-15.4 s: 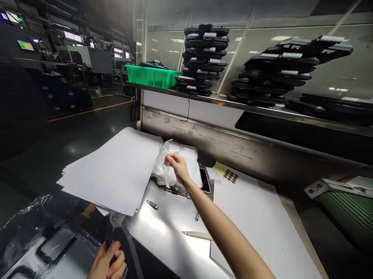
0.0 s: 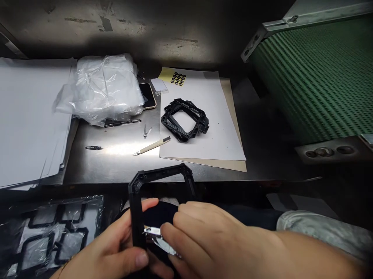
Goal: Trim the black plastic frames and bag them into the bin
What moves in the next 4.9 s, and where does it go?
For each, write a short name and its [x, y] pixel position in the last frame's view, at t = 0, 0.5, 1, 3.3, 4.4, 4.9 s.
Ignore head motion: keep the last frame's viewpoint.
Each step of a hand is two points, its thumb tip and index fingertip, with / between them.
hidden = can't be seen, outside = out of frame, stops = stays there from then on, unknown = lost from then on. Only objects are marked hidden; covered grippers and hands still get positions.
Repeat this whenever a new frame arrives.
black plastic frame: [163, 217] [166, 216] [168, 215] stops
silver metal clippers: [159, 238] [160, 237] [160, 234] hidden [158, 231] [169, 244]
left hand: [151, 242]/[160, 202] [155, 247]/[164, 203] [157, 246]/[167, 201] [154, 255]/[164, 201] [156, 255]/[168, 203] [153, 257]/[166, 204]
right hand: [163, 256]/[174, 251] [168, 257]/[177, 254] [172, 255]/[181, 251] unknown

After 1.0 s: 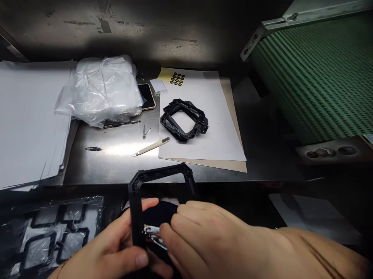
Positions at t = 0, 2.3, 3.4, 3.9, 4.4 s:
silver metal clippers: [156, 236] hidden [153, 233] [163, 247] [155, 243]
left hand: [151, 249]/[163, 203] [148, 258]/[160, 203] stops

